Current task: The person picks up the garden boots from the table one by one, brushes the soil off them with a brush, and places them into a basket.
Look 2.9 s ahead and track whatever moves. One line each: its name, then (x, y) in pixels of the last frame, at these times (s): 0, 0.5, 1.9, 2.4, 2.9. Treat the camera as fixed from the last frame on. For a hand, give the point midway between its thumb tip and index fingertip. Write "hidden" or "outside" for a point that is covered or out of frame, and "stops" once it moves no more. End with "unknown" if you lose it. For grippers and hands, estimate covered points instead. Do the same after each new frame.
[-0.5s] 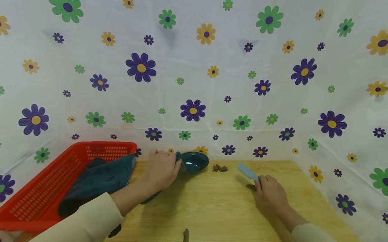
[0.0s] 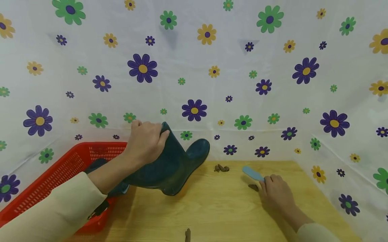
dark teal rubber boot: (165, 165) (152, 149) hidden hidden hidden
light blue brush: (255, 175) (256, 175) (269, 178) (268, 178) hidden
left hand: (160, 135) (141, 115) unknown
right hand: (253, 179) (254, 180) (268, 182) (267, 182) unknown

